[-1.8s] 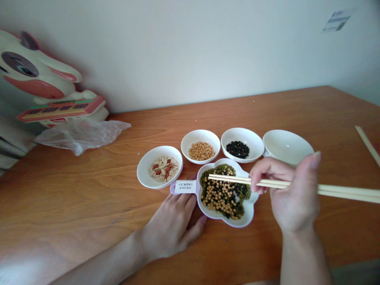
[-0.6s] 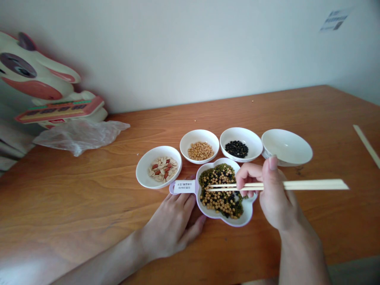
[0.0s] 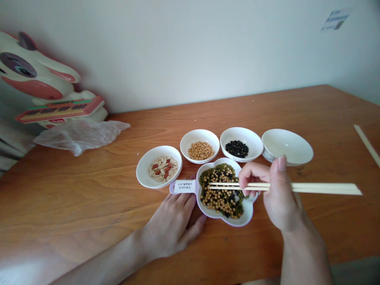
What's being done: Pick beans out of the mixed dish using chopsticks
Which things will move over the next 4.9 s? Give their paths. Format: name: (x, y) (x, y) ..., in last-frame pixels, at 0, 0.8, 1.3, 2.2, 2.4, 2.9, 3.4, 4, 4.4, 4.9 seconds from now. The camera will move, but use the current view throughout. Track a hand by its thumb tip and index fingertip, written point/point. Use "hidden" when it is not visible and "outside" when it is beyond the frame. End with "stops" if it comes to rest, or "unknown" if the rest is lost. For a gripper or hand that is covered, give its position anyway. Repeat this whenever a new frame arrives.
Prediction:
right hand: (280, 159)/(245, 194) (272, 162)/(242, 197) (273, 161)/(244, 197) (279, 162)/(245, 196) (273, 163)/(243, 198) (271, 162)/(243, 197) (269, 163)/(243, 199) (278, 161)/(245, 196) (335, 165)/(253, 181) (301, 158)/(243, 174)

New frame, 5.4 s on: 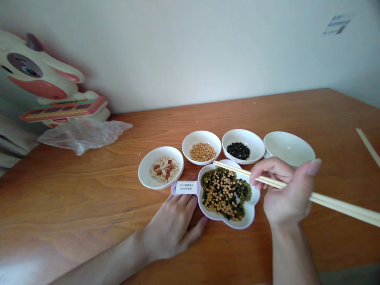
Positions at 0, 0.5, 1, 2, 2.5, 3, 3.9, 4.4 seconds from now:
pair of wooden chopsticks: (285, 186) (268, 188) (264, 187) (271, 182) (277, 184) (276, 189) (266, 188) (268, 189)
right hand: (319, 160)/(253, 181) (273, 162)/(238, 192) (267, 162)/(236, 192) (284, 154)/(239, 174) (291, 154)/(244, 176) (283, 162)/(243, 192) (271, 164)/(236, 191) (274, 163)/(238, 192)

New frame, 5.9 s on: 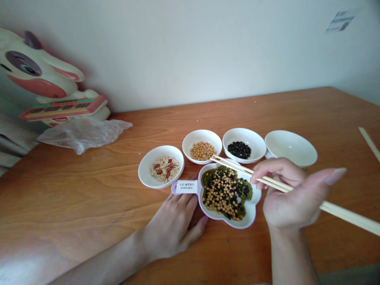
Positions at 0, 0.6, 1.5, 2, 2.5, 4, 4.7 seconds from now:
pair of wooden chopsticks: (285, 188) (275, 184) (284, 182) hidden hidden (279, 191) (311, 195)
right hand: (345, 165)/(255, 181) (297, 159)/(241, 176) (305, 150)/(251, 182) unknown

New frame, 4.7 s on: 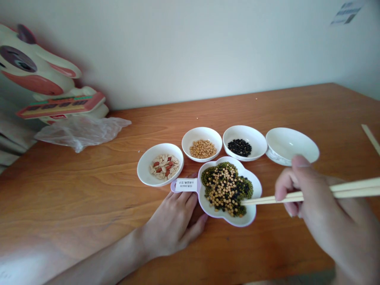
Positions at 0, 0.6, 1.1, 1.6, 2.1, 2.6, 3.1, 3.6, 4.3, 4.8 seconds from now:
pair of wooden chopsticks: (315, 194) (297, 184) (275, 185) (290, 187) (283, 194) (303, 195) (282, 195) (317, 201) (286, 183) (283, 186)
right hand: (301, 170)/(289, 206) (289, 150)/(258, 179) (260, 159)/(243, 192) (273, 159)/(253, 194) (262, 165)/(251, 207) (274, 165)/(266, 210) (261, 167)/(251, 209) (290, 164)/(289, 211) (268, 157)/(257, 193) (266, 158)/(253, 194)

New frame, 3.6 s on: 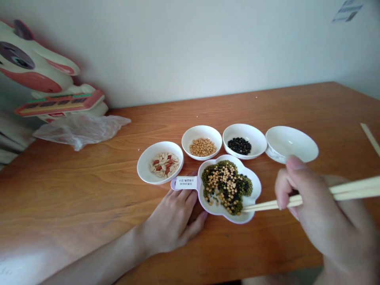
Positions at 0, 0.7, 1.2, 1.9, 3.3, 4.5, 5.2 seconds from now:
pair of wooden chopsticks: (315, 197) (284, 180) (281, 183) (274, 188) (276, 200) (284, 198) (296, 208)
left hand: (204, 214)/(202, 204) (204, 213)/(202, 206) (204, 214)/(204, 201) (204, 214)/(205, 203) (205, 212)/(206, 194) (205, 212)/(204, 199) (205, 212)/(204, 201)
right hand: (289, 161)/(288, 207) (267, 154)/(256, 190) (265, 156)/(252, 191) (258, 163)/(252, 201) (254, 168)/(244, 210) (271, 165)/(253, 208) (276, 168)/(253, 213)

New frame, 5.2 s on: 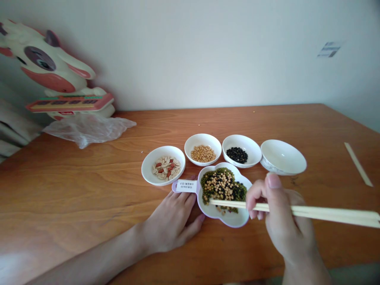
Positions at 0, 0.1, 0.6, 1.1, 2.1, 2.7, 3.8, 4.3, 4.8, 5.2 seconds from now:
pair of wooden chopsticks: (281, 209) (269, 205) (273, 204) (287, 206) (283, 200) (278, 199) (274, 199) (273, 199) (282, 197) (254, 187)
yellow soybean: hidden hidden hidden hidden hidden hidden hidden (214, 182) (213, 171) (200, 156)
right hand: (266, 175)/(247, 214) (250, 175)/(240, 215) (257, 174)/(244, 215) (275, 173)/(263, 218) (286, 176)/(248, 199) (279, 176)/(247, 200) (271, 175)/(244, 201) (271, 175)/(243, 200) (316, 177)/(252, 194) (281, 167)/(231, 178)

